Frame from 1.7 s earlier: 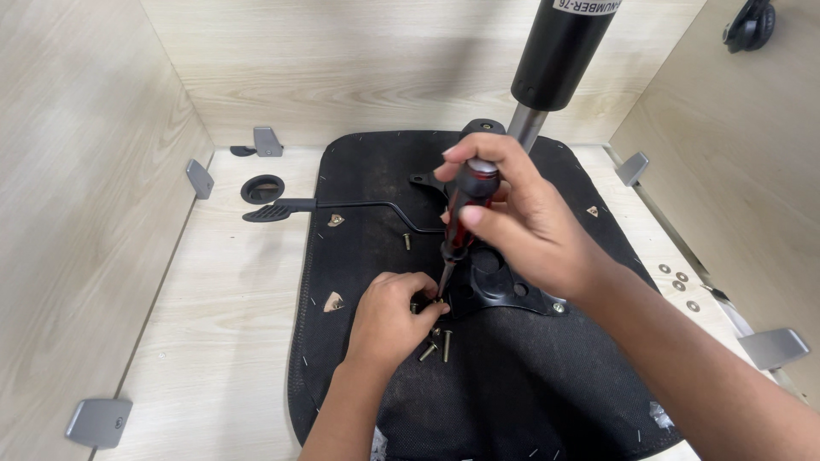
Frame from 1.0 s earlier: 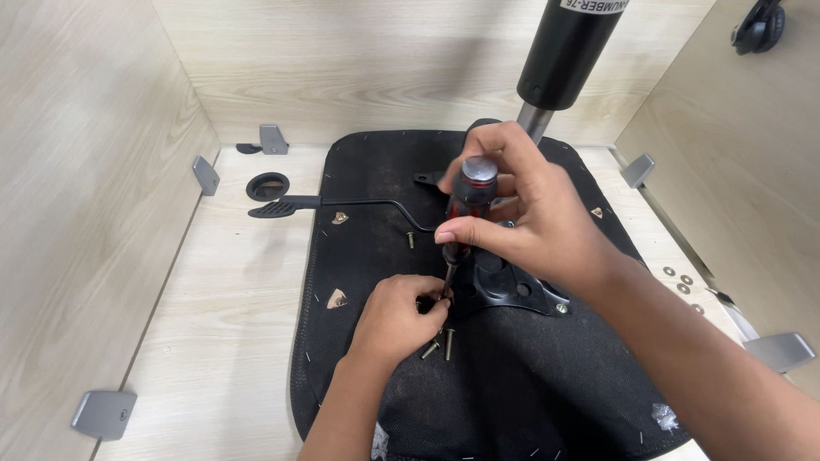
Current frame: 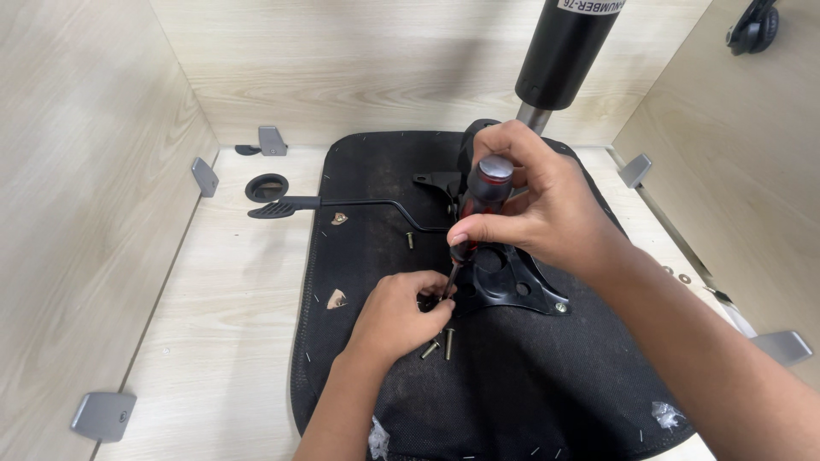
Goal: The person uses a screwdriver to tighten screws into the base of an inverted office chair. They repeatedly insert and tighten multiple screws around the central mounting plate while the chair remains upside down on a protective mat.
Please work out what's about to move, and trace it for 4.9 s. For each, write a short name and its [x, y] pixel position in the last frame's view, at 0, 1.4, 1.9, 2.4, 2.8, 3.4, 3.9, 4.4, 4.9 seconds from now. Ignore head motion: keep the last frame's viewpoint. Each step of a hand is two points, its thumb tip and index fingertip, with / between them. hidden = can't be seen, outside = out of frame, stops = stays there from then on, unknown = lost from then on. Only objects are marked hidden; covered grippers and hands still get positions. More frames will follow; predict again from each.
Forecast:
left hand: [452, 304]/[451, 291] [487, 232]/[465, 214] [489, 236]/[464, 221] [489, 231]/[467, 203] [482, 239]/[470, 217] [472, 234]/[467, 209] [485, 245]/[464, 215] [494, 258]/[477, 245] [486, 242]/[475, 218]
right hand: [452, 231]/[472, 167] [460, 215]/[482, 166] [468, 215]/[466, 165] [490, 209]/[461, 156] [470, 224]/[469, 172] [476, 212]/[456, 170] [464, 235]/[470, 179] [458, 232]/[463, 200] [474, 231]/[461, 198]

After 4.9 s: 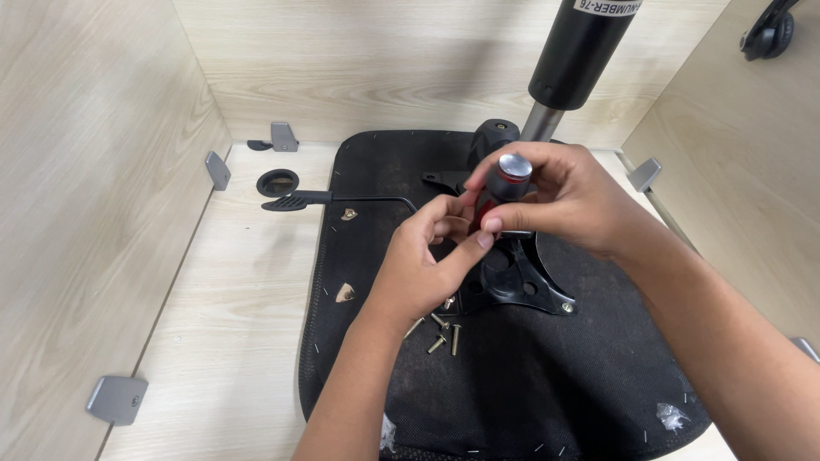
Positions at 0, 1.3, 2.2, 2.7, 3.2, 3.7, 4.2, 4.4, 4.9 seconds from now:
red and black screwdriver: [498, 197] [495, 203] [472, 204] [484, 210] [482, 211] [485, 207] [488, 206] [485, 209] [480, 208]
left hand: [496, 234]/[485, 211] [499, 255]/[475, 210] [485, 234]/[465, 218] [491, 253]/[481, 229] [492, 247]/[475, 232] [494, 253]/[475, 221] [494, 256]/[481, 231] [500, 248]/[484, 235] [494, 250]/[469, 223]
right hand: [485, 222]/[473, 190] [481, 225]/[495, 186] [497, 224]/[463, 170] [507, 227]/[481, 163] [483, 244]/[471, 191] [473, 235]/[481, 194] [484, 233]/[478, 196] [470, 242]/[481, 198] [477, 238]/[464, 199]

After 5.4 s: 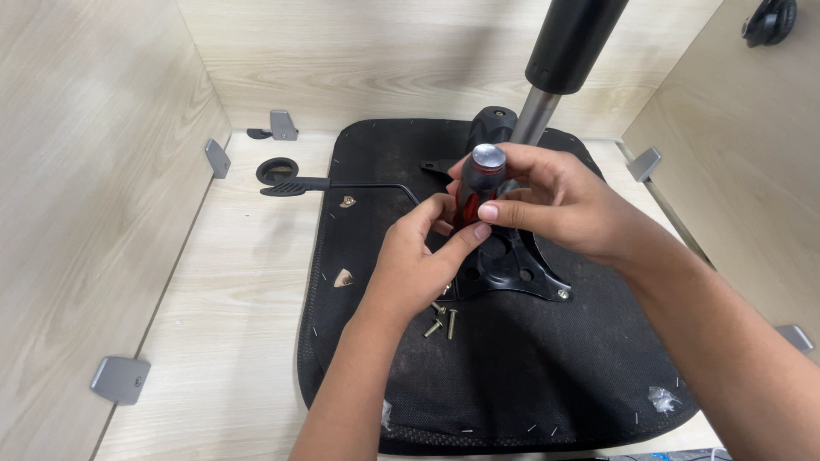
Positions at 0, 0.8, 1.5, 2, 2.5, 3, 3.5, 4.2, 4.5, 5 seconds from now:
left hand: [487, 227]/[471, 214] [487, 234]/[470, 204] [499, 237]/[476, 208] [478, 221]/[469, 203] [494, 228]/[470, 194] [483, 224]/[473, 200] [491, 230]/[474, 200] [489, 226]/[477, 215] [480, 220]/[460, 194] [485, 222]/[466, 199]
right hand: [482, 212]/[457, 177] [484, 211]/[477, 175] [475, 217]/[478, 172] [486, 204]/[454, 165] [469, 219]/[481, 175] [480, 209]/[468, 174] [461, 221]/[483, 183] [472, 218]/[482, 173] [491, 204]/[459, 154] [476, 215]/[469, 161]

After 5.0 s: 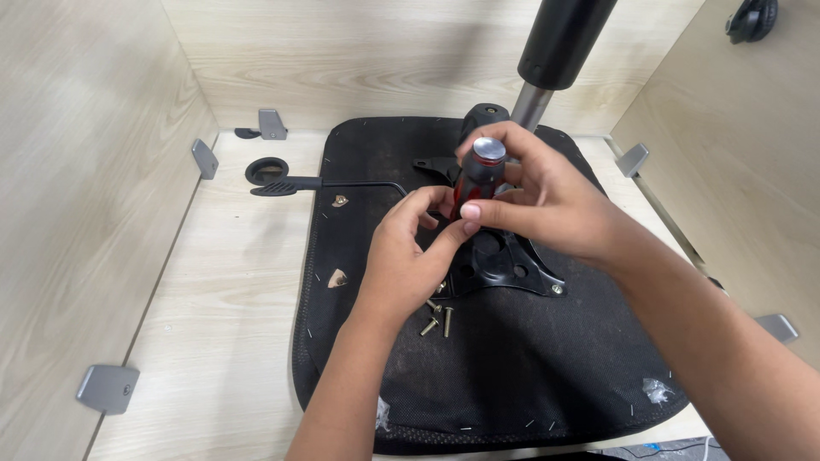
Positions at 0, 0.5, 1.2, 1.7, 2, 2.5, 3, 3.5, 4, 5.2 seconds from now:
red and black screwdriver: [478, 183] [472, 182] [469, 190] [466, 185] [470, 195] [469, 190] [464, 191] [470, 193] [462, 191] [469, 186]
left hand: [478, 220]/[459, 197] [480, 230]/[451, 202] [480, 228]/[466, 208] [471, 223]/[455, 194] [482, 228]/[466, 216] [471, 233]/[469, 212] [480, 229]/[458, 212] [473, 237]/[463, 213] [468, 233]/[472, 208] [467, 224]/[463, 201]
right hand: [470, 213]/[462, 159] [464, 210]/[464, 163] [463, 221]/[468, 183] [472, 213]/[445, 177] [466, 229]/[456, 184] [470, 213]/[458, 177] [473, 214]/[439, 161] [461, 229]/[469, 190] [473, 216]/[450, 184] [470, 211]/[455, 174]

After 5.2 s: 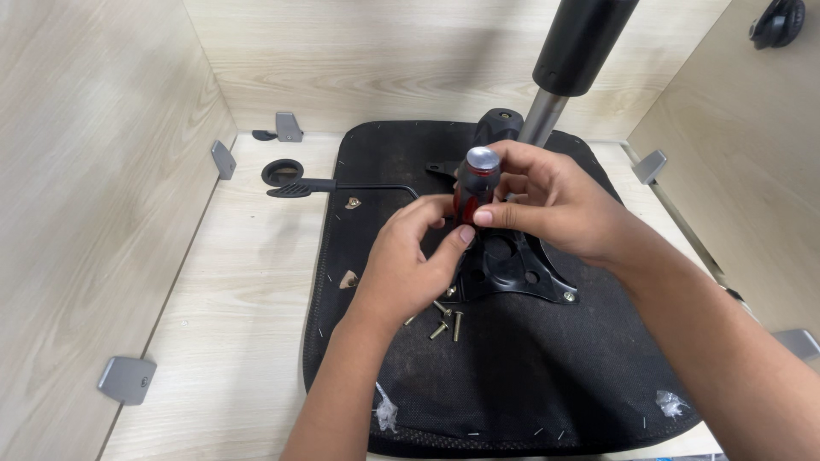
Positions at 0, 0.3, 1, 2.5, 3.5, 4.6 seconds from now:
left hand: [474, 230]/[470, 206] [489, 224]/[464, 201] [492, 229]/[469, 211] [478, 230]/[461, 198] [484, 245]/[474, 222] [485, 239]/[463, 207]
right hand: [476, 217]/[462, 180] [473, 226]/[477, 184] [468, 221]/[462, 180] [474, 217]/[453, 182] [467, 228]/[458, 190] [475, 233]/[443, 178]

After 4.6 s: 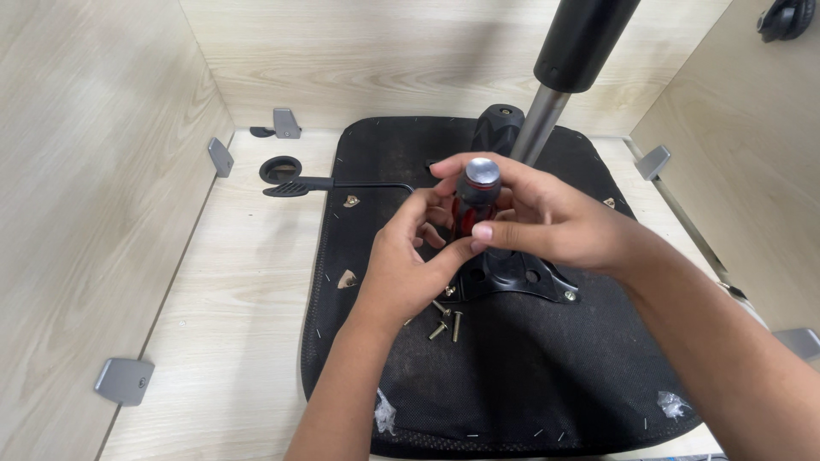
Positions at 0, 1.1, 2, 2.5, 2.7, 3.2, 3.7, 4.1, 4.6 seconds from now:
left hand: [485, 239]/[463, 206] [474, 230]/[464, 203] [485, 229]/[471, 208] [483, 238]/[477, 215] [484, 238]/[478, 213] [484, 232]/[465, 211] [473, 229]/[468, 192] [476, 233]/[469, 208] [481, 242]/[460, 217]
right hand: [475, 234]/[442, 176] [468, 220]/[459, 186] [477, 225]/[452, 172] [456, 230]/[486, 196] [475, 230]/[459, 171] [461, 222]/[463, 170] [473, 216]/[454, 166] [467, 234]/[458, 171] [466, 237]/[471, 191]

